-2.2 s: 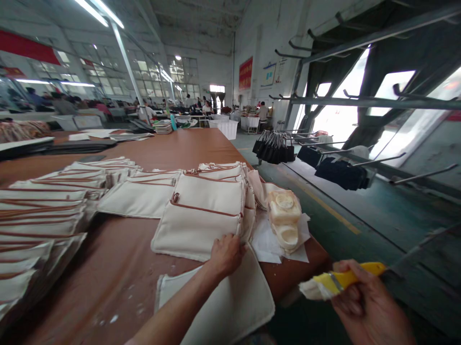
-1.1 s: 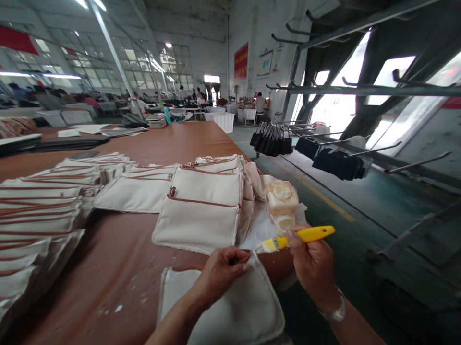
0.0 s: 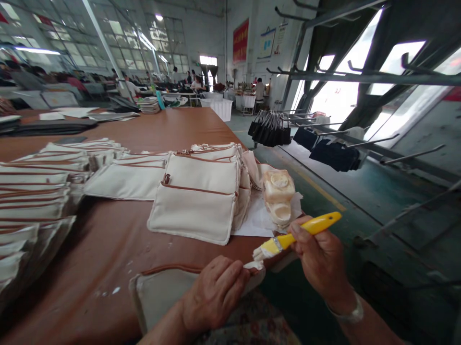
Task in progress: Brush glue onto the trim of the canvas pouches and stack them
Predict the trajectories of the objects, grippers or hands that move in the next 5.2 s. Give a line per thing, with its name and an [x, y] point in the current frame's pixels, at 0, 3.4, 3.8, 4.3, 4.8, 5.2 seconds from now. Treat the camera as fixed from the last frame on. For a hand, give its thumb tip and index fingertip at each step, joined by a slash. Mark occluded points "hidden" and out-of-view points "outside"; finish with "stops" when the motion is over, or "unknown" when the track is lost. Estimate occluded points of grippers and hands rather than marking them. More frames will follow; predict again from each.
yellow-handled glue brush: [297, 235] hidden [294, 210] [294, 220] [316, 222] [339, 227]
cream canvas pouch with brown trim: [191, 297] [122, 185] stops
cream canvas pouch with brown trim: [192, 212] [200, 235] [197, 233] [197, 237] [200, 243] [214, 262]
left hand: [242, 288]/[249, 275] [232, 218]/[229, 214] [228, 223]/[229, 219] [229, 228]/[231, 223] [231, 229]/[229, 229] [242, 227]/[236, 234]

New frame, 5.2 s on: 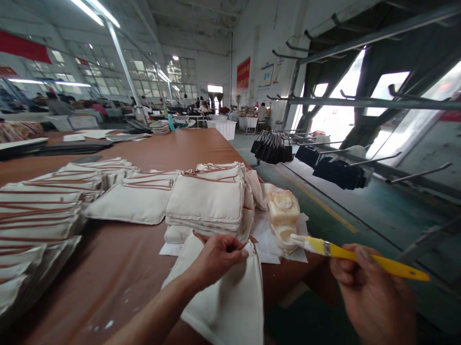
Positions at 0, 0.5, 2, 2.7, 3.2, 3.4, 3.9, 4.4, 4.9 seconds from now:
yellow-handled glue brush: [349, 256] [346, 287] [342, 299] [374, 308] [372, 313] [366, 322] [361, 331] [356, 341] [334, 301]
cream canvas pouch with brown trim: [220, 292] [223, 293] [214, 272] [214, 290] [220, 296] [221, 297] [219, 297] stops
left hand: [248, 252]/[242, 259] [252, 261]/[247, 266] [257, 279]/[257, 288] [254, 304]/[259, 299] [251, 317]/[259, 312] [250, 319]/[257, 314] [248, 309]/[257, 308] [250, 301]/[255, 304] [248, 296]/[251, 301]
right hand: [355, 247]/[347, 252] [340, 275]/[336, 278] [333, 296]/[329, 290] [386, 294]/[381, 306] [375, 299]/[375, 311] [366, 301]/[366, 315] unknown

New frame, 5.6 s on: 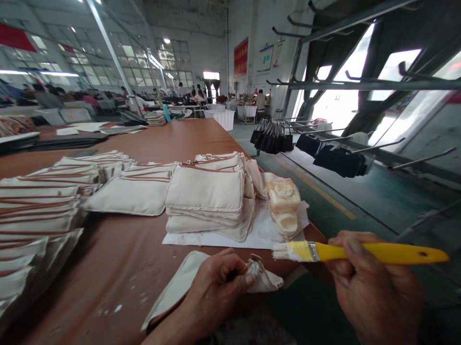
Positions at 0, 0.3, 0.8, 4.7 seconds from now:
yellow-handled glue brush: [353, 253] [350, 251] [315, 278] [391, 278]
cream canvas pouch with brown trim: [209, 283] [208, 282] [211, 285] [108, 213]
cream canvas pouch with brown trim: [205, 190] [205, 190] [205, 190] [210, 239]
left hand: [255, 275]/[246, 287] [253, 273]/[241, 284] [255, 273]/[237, 282] [241, 230]/[244, 226]
right hand: [345, 240]/[336, 247] [340, 240]/[332, 247] [297, 271]/[291, 275] [398, 263]/[386, 276]

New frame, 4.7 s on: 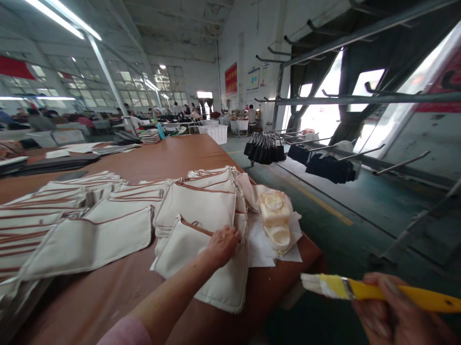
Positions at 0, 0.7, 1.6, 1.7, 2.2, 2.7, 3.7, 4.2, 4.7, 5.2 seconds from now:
yellow-handled glue brush: [375, 292] [289, 231] [317, 252] [314, 257] [308, 271] [303, 269] [312, 292] [341, 286] [367, 282] [351, 285]
cream canvas pouch with brown trim: [202, 262] [191, 288] [226, 314] [225, 318] [222, 326] [219, 330] [183, 308] [230, 326] [188, 319] [196, 314]
left hand: [234, 248]/[237, 244] [221, 255]/[219, 261] [233, 266]/[238, 271] [235, 270]/[240, 273] [239, 280]/[246, 281] [237, 286]/[245, 285] [226, 327]/[235, 309] [215, 264]/[225, 280] [162, 246]/[163, 258] [212, 259]/[212, 261]
right hand: [378, 276]/[370, 290] [282, 228]/[286, 234] [310, 252]/[305, 248] [314, 254]/[305, 252] [294, 264]/[287, 267] [297, 267]/[289, 267] [300, 275]/[297, 286] unknown

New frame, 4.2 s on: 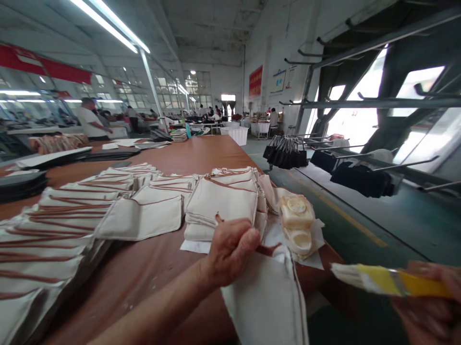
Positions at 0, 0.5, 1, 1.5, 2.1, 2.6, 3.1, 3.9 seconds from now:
yellow-handled glue brush: [370, 286] [400, 288] [380, 290] [362, 283] [334, 264] [308, 252] [316, 265] [349, 283]
cream canvas pouch with brown trim: [263, 292] [217, 290] [221, 290] [225, 297] [229, 303] [234, 308] [232, 312] [203, 309]
left hand: [258, 236]/[260, 255] [199, 226]/[197, 237] [234, 248]/[233, 249] [247, 253]/[244, 255] [255, 264]/[255, 266] [265, 277]/[267, 278] [265, 284]/[264, 282] [265, 302]/[267, 303]

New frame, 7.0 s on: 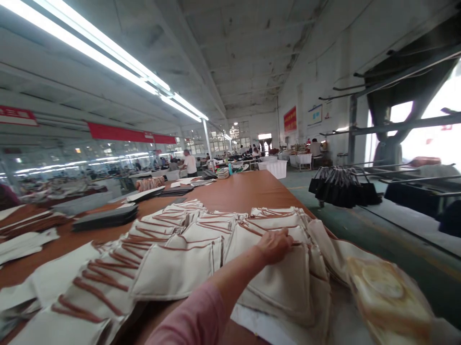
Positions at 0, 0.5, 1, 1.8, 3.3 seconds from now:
cream canvas pouch with brown trim: [270, 268] [242, 330] outside outside outside
left hand: [289, 249]/[287, 245] [272, 321]/[272, 311] [294, 343]/outside outside outside

